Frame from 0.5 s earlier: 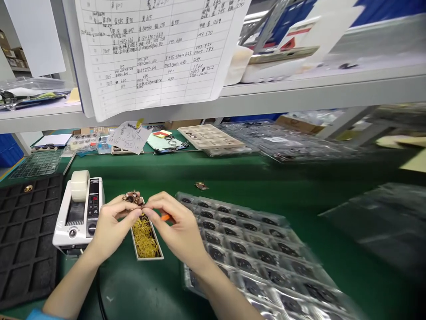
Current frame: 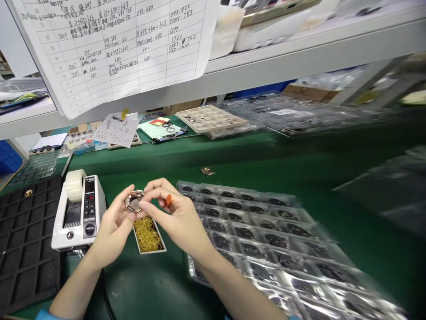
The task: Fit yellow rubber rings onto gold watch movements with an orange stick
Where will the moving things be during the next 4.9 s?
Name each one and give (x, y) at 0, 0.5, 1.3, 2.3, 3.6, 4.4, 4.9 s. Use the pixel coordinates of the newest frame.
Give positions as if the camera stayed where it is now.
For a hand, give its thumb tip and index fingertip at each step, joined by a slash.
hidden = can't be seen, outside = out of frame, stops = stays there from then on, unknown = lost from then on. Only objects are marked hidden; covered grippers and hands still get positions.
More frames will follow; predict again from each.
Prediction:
orange stick: (168, 201) (164, 199) (152, 199) (149, 223) (159, 233) (169, 217) (161, 230)
gold watch case: (135, 202) (136, 203) (135, 201) (132, 207) (131, 212) (128, 216) (125, 214)
round metal watch back: (136, 204) (136, 205) (135, 202) (132, 206) hidden (128, 215) (125, 213)
left hand: (137, 210)/(136, 185) (138, 212)/(138, 188) (136, 208)/(139, 191) (129, 206)/(135, 205) (133, 214)/(136, 200) (133, 209)/(126, 210) (137, 214)/(130, 216)
right hand: (141, 200)/(143, 208) (142, 200)/(144, 208) (141, 198)/(143, 207) (139, 205)/(139, 208) (141, 210)/(132, 210) (143, 204)/(141, 209) (136, 212)/(147, 229)

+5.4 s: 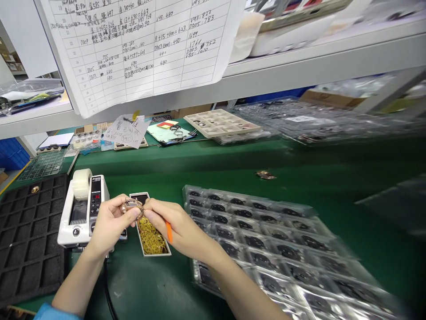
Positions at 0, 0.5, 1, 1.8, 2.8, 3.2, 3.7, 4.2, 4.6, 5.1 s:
orange stick: (169, 231) (167, 207) (170, 230) (190, 203) (174, 212) (177, 212) (177, 215) (177, 215) stops
gold watch case: (132, 207) (142, 204) (147, 222) (154, 194) (149, 227) (150, 228) (152, 231) (152, 230) (150, 226) (149, 234)
round metal watch back: (132, 206) hidden hidden (153, 194) (149, 227) (150, 228) (152, 231) (152, 230) (150, 226) (149, 234)
left hand: (143, 207)/(141, 212) (132, 207)/(145, 195) (141, 225)/(148, 216) (80, 253)/(82, 261) (143, 219)/(135, 234) (143, 228)/(135, 242) (145, 228)/(139, 242) (144, 227)/(137, 240) (133, 215)/(125, 223) (174, 253)/(169, 218)
right hand: (144, 209)/(149, 225) (144, 199)/(148, 213) (146, 219)/(153, 231) (156, 200)/(160, 201) (157, 224)/(162, 231) (160, 226)/(164, 231) (160, 227)/(166, 234) (159, 229)/(165, 235) (159, 224)/(163, 230) (158, 231)/(156, 232)

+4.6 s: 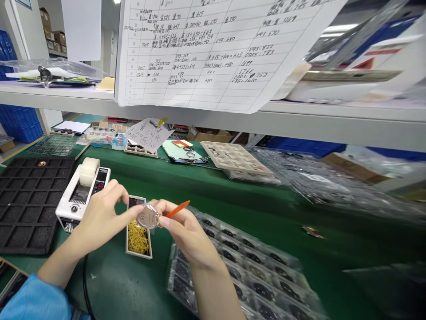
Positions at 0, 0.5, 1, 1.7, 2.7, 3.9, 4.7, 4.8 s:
orange stick: (176, 211) (174, 211) (160, 189) (191, 179) (193, 209) (176, 209) (191, 209) (192, 212)
gold watch case: (148, 216) (143, 222) (140, 193) (198, 183) stops
gold watch case: (42, 164) (42, 164) (42, 163) (43, 162) (124, 181) (129, 187) (128, 189) (129, 192)
round metal watch back: (148, 216) (143, 222) (140, 193) (199, 183) stops
left hand: (134, 204)/(125, 207) (162, 244)/(168, 214) (32, 162)/(36, 156) (47, 157)/(45, 156) (126, 175)/(130, 167) (131, 180)/(133, 169) (138, 185)/(137, 175) (142, 188)/(139, 179)
right hand: (158, 215)/(158, 223) (156, 220)/(151, 223) (151, 191)/(152, 198) (177, 176)/(173, 182) (175, 197)/(163, 200) (157, 198)/(151, 190) (171, 196)/(161, 189) (171, 197)/(162, 190)

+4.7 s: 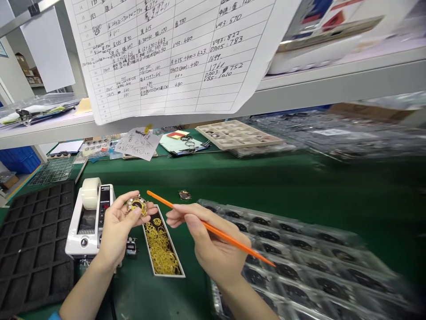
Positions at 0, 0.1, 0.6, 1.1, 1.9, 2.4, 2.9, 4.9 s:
orange stick: (210, 228) (211, 231) (209, 240) (176, 221) (177, 211) (170, 207) (419, 218) (329, 259)
gold watch case: (136, 207) (138, 210) (139, 214) (151, 216) (148, 208) (135, 199) (124, 196) hidden
left hand: (143, 206)/(139, 193) (148, 209)/(143, 198) (149, 211)/(148, 206) (156, 223)/(157, 200) (148, 213)/(151, 195) (137, 202)/(136, 188) (137, 202)/(127, 187) unknown
right hand: (182, 213)/(168, 209) (183, 214)/(170, 211) (181, 218)/(165, 220) (161, 210)/(155, 214) (156, 212)/(155, 213) (168, 209)/(170, 219) (324, 197)/(308, 201) (309, 263)/(307, 252)

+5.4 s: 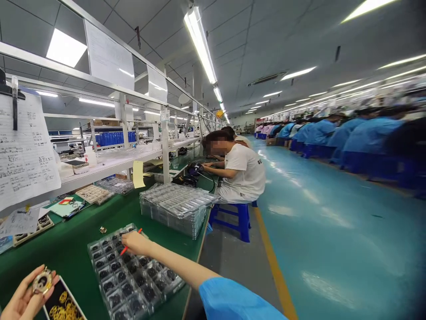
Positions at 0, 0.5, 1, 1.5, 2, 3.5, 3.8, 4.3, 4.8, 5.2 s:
orange stick: (128, 246) (70, 247) (79, 250) (75, 258) (70, 264) (76, 277) (73, 279) stops
gold watch case: hidden (38, 280) (54, 278) (54, 277) (54, 279) (43, 289) (48, 291) (45, 297) stops
round metal watch back: hidden hidden (56, 270) (54, 277) (53, 281) (43, 287) hidden hidden hidden hidden
right hand: (122, 251)/(122, 247) (63, 247)/(59, 253) (60, 261)/(64, 269) (60, 268)/(61, 278) (58, 272)/(60, 277) (57, 277)/(50, 282) (56, 281)/(49, 285) (56, 285)/(49, 291) stops

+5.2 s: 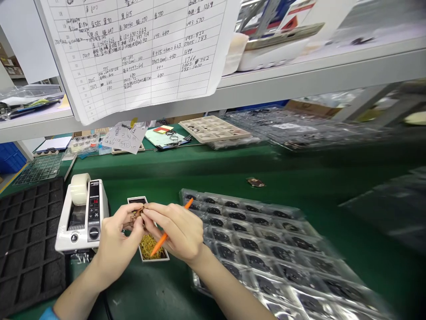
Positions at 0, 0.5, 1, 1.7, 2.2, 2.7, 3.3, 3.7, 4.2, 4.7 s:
orange stick: (172, 228) (175, 238) (178, 229) (167, 233) (170, 223) (167, 227) (213, 215) (194, 218) (174, 214) (171, 208)
gold watch case: (138, 218) (140, 222) (137, 214) (134, 217) (137, 211) (147, 213) (171, 194) (157, 202) (150, 217) (148, 214)
round metal watch back: hidden hidden (137, 213) (134, 216) (137, 210) (151, 203) (169, 192) (156, 202) (150, 217) (148, 214)
left hand: (140, 219)/(146, 207) (142, 225)/(151, 213) (138, 214)/(137, 214) (144, 220)/(135, 221) (146, 209)/(141, 217) (139, 213)/(147, 202) (79, 268)/(95, 269) (89, 263)/(91, 271) (141, 224)/(132, 241) (145, 214)/(138, 228)
right hand: (147, 216)/(141, 214) (151, 222)/(145, 221) (151, 214)/(154, 213) (145, 215)/(155, 233) (145, 208)/(155, 224) (144, 209)/(151, 224) (169, 202)/(176, 208) (164, 210)/(164, 213) (161, 214)/(162, 221) (158, 211)/(161, 221)

